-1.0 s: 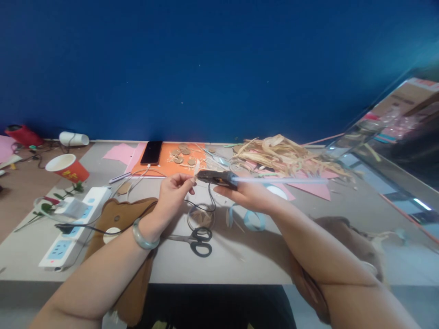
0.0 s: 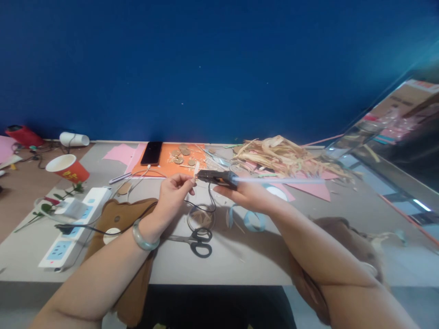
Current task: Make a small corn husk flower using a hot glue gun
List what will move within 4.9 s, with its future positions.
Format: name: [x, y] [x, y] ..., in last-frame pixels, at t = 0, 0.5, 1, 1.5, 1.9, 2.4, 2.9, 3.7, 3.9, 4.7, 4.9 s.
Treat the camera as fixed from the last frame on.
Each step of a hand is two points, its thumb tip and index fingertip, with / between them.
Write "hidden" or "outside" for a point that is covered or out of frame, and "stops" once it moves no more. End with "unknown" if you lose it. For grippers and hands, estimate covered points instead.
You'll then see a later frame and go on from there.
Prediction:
black hot glue gun: [217, 178] [217, 178] [216, 178] [216, 178] [217, 178] [216, 178] [216, 179] [216, 179] [225, 169] [230, 173] [230, 172]
small corn husk flower piece: [196, 171] [196, 171] [195, 172] [195, 172] [195, 171] [195, 172] [194, 171] [193, 170] [190, 167] [200, 182] [205, 192]
left hand: [197, 179]/[195, 182] [196, 178]/[194, 182] [196, 178]/[194, 182] [196, 178]/[194, 181] [196, 178]/[194, 181] [196, 179]/[195, 182] [196, 178]/[195, 181] [196, 178]/[195, 180] [192, 176]/[191, 178] [204, 189]/[200, 191] [206, 194]/[203, 194]
right hand: [216, 186]/[215, 185] [215, 187]/[215, 187] [215, 188]/[214, 187] [215, 187]/[212, 185] [215, 187]/[213, 186] [214, 187]/[214, 187] [215, 186]/[212, 185] [214, 188]/[213, 187] [222, 176]/[220, 174] [239, 180]/[237, 170] [227, 175]/[226, 170]

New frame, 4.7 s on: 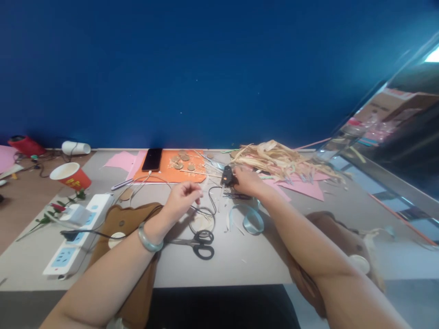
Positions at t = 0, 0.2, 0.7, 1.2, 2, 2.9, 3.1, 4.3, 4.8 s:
small corn husk flower piece: [201, 186] [206, 195] [185, 169] [186, 169] [192, 171] [197, 175] [200, 176] [202, 179] [206, 179]
left hand: [205, 192]/[200, 194] [207, 197]/[204, 197] [187, 176]/[185, 177] [187, 177]/[185, 178] [194, 179]/[192, 182] [198, 184]/[196, 184] [200, 185]/[198, 184] [202, 187]/[200, 185] [199, 187]/[202, 186]
right hand: [237, 184]/[235, 174] [226, 179]/[225, 174] [200, 201]/[198, 200] [205, 198]/[206, 200] [205, 183]/[209, 184] [199, 190]/[201, 191] [200, 190]/[201, 193] [199, 191]/[202, 194] [201, 191]/[204, 194]

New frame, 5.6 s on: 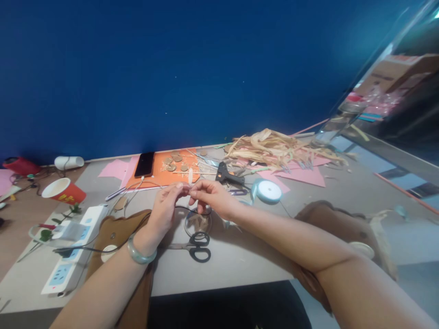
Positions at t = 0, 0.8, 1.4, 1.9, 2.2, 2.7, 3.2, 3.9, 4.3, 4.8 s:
small corn husk flower piece: [191, 178] [181, 181] [179, 183] [180, 184] [180, 184] [180, 184] [180, 184] [181, 183] [184, 178] [187, 178]
left hand: [182, 184]/[190, 187] [183, 184]/[185, 188] [182, 183]/[182, 186] [181, 183]/[181, 185] [181, 183]/[180, 186] [180, 182]/[179, 186] [180, 182]/[182, 187] [182, 187]/[182, 186] [182, 189]/[183, 184] [161, 172]/[180, 178]
right hand: [189, 192]/[193, 194] [190, 197]/[191, 199] [190, 194]/[193, 196] [190, 192]/[193, 195] [190, 192]/[193, 195] [191, 192]/[193, 195] [190, 194]/[193, 197] [190, 193]/[191, 196] [192, 187]/[194, 190] [195, 183]/[197, 187]

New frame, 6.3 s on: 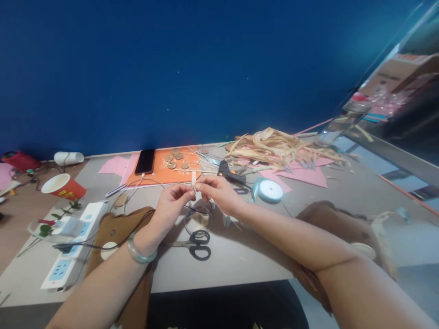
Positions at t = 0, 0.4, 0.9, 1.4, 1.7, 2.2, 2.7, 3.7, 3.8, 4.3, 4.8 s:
small corn husk flower piece: [193, 180] [194, 179] [185, 173] [165, 164] [168, 165] [173, 168] [175, 168] [176, 170] [177, 170] [188, 174] [191, 176]
left hand: [197, 191]/[195, 193] [197, 191]/[194, 194] [187, 184]/[185, 186] [170, 175]/[167, 176] [172, 176]/[169, 177] [177, 177]/[174, 178] [177, 178]/[175, 179] [182, 179]/[177, 180] [183, 180]/[177, 180] [192, 186]/[187, 187] [195, 188]/[191, 190]
right hand: [195, 185]/[196, 190] [195, 186]/[196, 191] [200, 181]/[196, 177] [209, 170]/[207, 172] [197, 196]/[191, 191] [193, 200]/[191, 196] [194, 198]/[189, 194] [193, 194]/[182, 184] [193, 192]/[184, 184] [199, 178]/[200, 178] [193, 190]/[194, 189]

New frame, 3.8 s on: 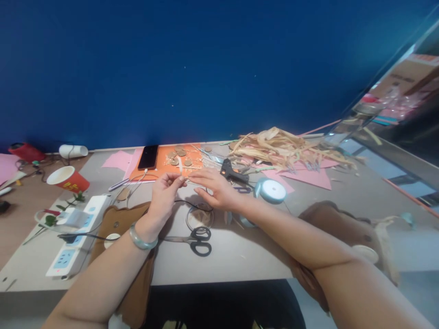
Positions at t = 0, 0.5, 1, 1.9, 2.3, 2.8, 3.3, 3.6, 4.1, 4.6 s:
small corn husk flower piece: [180, 166] [192, 171] [195, 173] [194, 173] [197, 176] [201, 182] stops
left hand: [186, 177]/[180, 177] [195, 183]/[190, 184] [198, 185]/[194, 187] [197, 185]/[194, 186] [198, 186]/[194, 187] [202, 191]/[197, 190] [203, 192]/[198, 192] [204, 193]/[198, 189] [203, 193]/[200, 190] [203, 190]/[200, 193]
right hand: [196, 188]/[187, 181] [203, 175]/[203, 175] [196, 186]/[197, 185] [197, 182]/[200, 184] [204, 177]/[205, 181] [204, 182]/[206, 184] stops

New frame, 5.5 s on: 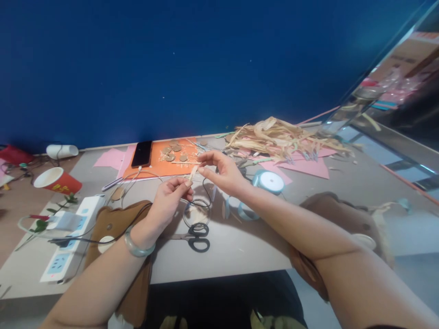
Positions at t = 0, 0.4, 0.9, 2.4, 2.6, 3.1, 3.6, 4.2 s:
black hot glue gun: [224, 157] [224, 157] [224, 157] [224, 164] [223, 163] [224, 134] [214, 164] [209, 173]
small corn husk flower piece: [193, 173] [190, 171] [194, 172] [183, 166] [183, 163] [178, 162] [183, 163] [182, 174]
small corn husk petal: [195, 171] [193, 169] [195, 170] [184, 163] [184, 160] [179, 159] [184, 160] hidden
left hand: [194, 181]/[191, 187] [191, 179]/[189, 185] [192, 181]/[191, 186] [181, 176]/[180, 178] stops
right hand: [199, 169]/[198, 160] [200, 169]/[202, 163] [195, 179]/[194, 181] [231, 171]/[230, 164] [231, 168]/[229, 159] [224, 143]/[224, 153] [217, 174]/[213, 174] [214, 181]/[213, 181]

